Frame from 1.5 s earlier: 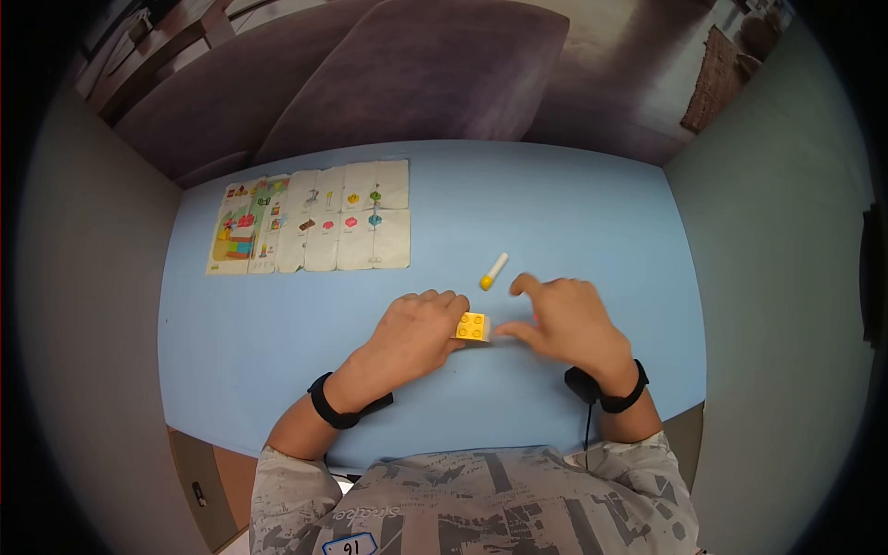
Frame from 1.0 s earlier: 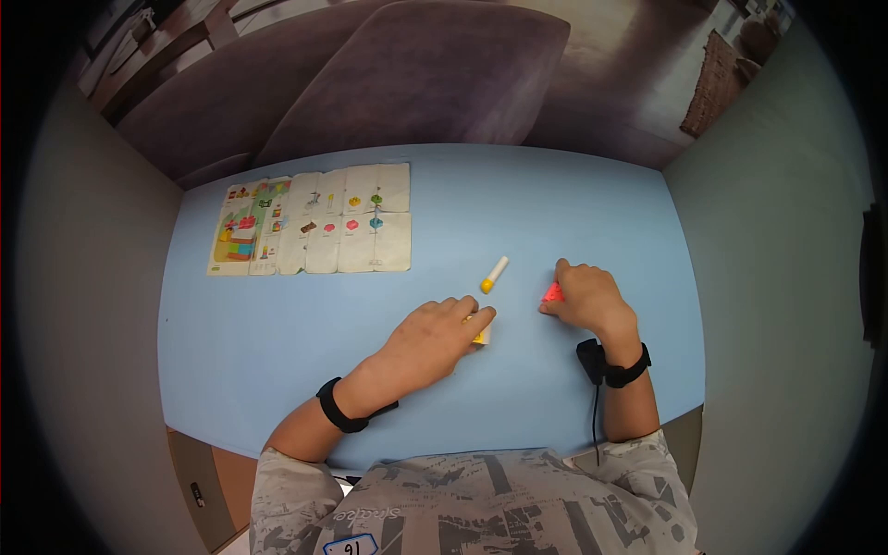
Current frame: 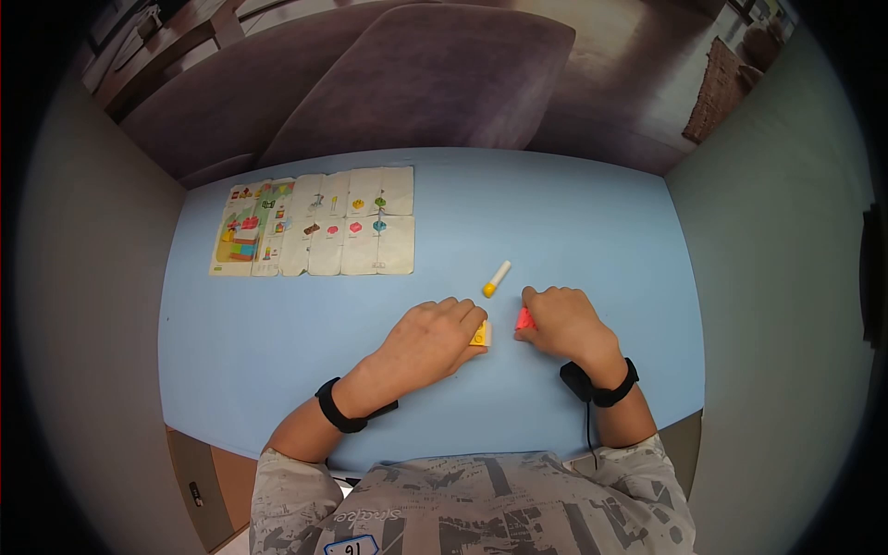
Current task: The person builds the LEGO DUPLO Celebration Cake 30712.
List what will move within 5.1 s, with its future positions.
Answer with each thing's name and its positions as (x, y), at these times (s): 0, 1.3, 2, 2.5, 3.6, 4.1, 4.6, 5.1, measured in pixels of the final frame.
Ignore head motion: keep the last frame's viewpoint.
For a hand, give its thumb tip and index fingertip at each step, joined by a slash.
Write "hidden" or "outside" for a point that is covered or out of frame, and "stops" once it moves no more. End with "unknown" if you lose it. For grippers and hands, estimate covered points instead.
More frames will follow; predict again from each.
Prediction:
coral pink square brick: (524, 321) (521, 323) (518, 326) (500, 330) (482, 298) (493, 315) (497, 329) (495, 331)
coral pink flower piece: hidden (523, 310) (522, 320) (522, 330) (514, 342) (500, 351) (499, 359) (498, 363)
left hand: (483, 348)/(477, 322) (482, 348)/(475, 323) (483, 350)/(476, 323) (491, 342)/(488, 298) (476, 320)/(476, 287) (486, 335)/(493, 298) (483, 353)/(496, 315) (479, 353)/(492, 320)
right hand: (518, 336)/(534, 309) (525, 319)/(534, 309) (516, 339)/(531, 311) (505, 351)/(519, 320) (507, 359)/(510, 329) (497, 368)/(496, 337) (500, 378)/(495, 346) (498, 375)/(492, 350)

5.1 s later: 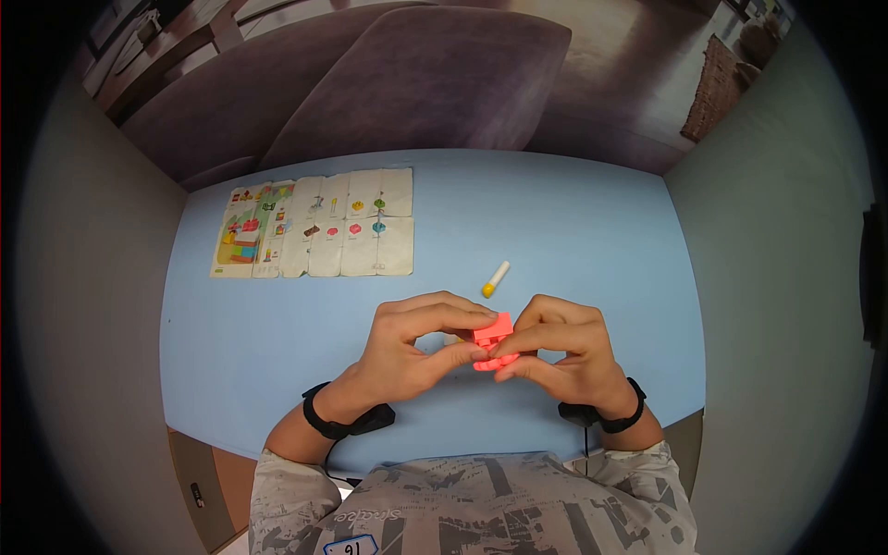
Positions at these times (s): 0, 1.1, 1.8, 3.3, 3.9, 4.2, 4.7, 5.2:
white toy candle with yellow flame: (495, 279) (495, 279) (495, 279) (495, 279) (495, 279) (496, 278) (484, 281) (484, 308)
coral pink square brick: (493, 330) (489, 334) (492, 304) (522, 297) stops
coral pink flower piece: (495, 362) (490, 365) (493, 330) (524, 287) stops
left hand: (477, 352)/(490, 320) (479, 355)/(487, 329) (474, 323)/(476, 286) (465, 300)/(472, 251) (485, 271)/(483, 220) (494, 292)/(501, 262) (464, 279)/(468, 274) (485, 338)/(482, 327)
right hand: (495, 374)/(489, 349) (489, 380)/(486, 346) (486, 347)/(498, 285) (512, 299)/(535, 283) (511, 303)/(525, 279) (517, 303)/(532, 279) (517, 305)/(532, 284) (517, 307)/(532, 287)

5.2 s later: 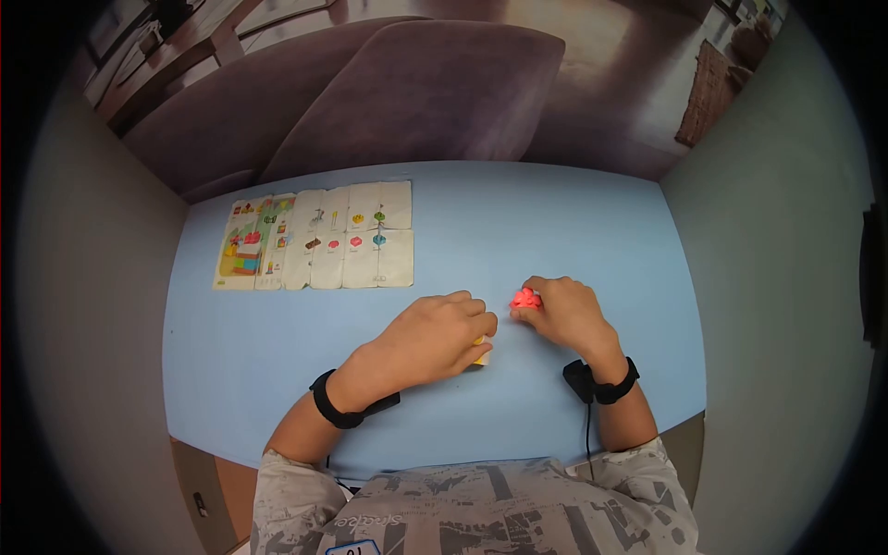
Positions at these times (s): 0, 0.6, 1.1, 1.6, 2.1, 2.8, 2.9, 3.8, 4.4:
white toy candle with yellow flame: (482, 318) (477, 359) (462, 353) (464, 350) (464, 351) (476, 344) (476, 345) (482, 346) (464, 321)
left hand: (486, 347)/(483, 337) (477, 364)/(480, 353) (469, 362)/(468, 348) (473, 363)/(468, 346) (480, 362)/(461, 347) (477, 361)/(465, 339) (481, 362)/(462, 342) (477, 353)/(472, 339) (470, 345)/(461, 316)
right hand: (517, 316)/(531, 296) (514, 315)/(534, 300) (515, 317)/(534, 299) (516, 316)/(534, 299) (515, 316)/(533, 299) (515, 319)/(531, 292) (516, 318)/(535, 288) (480, 355)/(490, 344) (507, 333)/(524, 278)

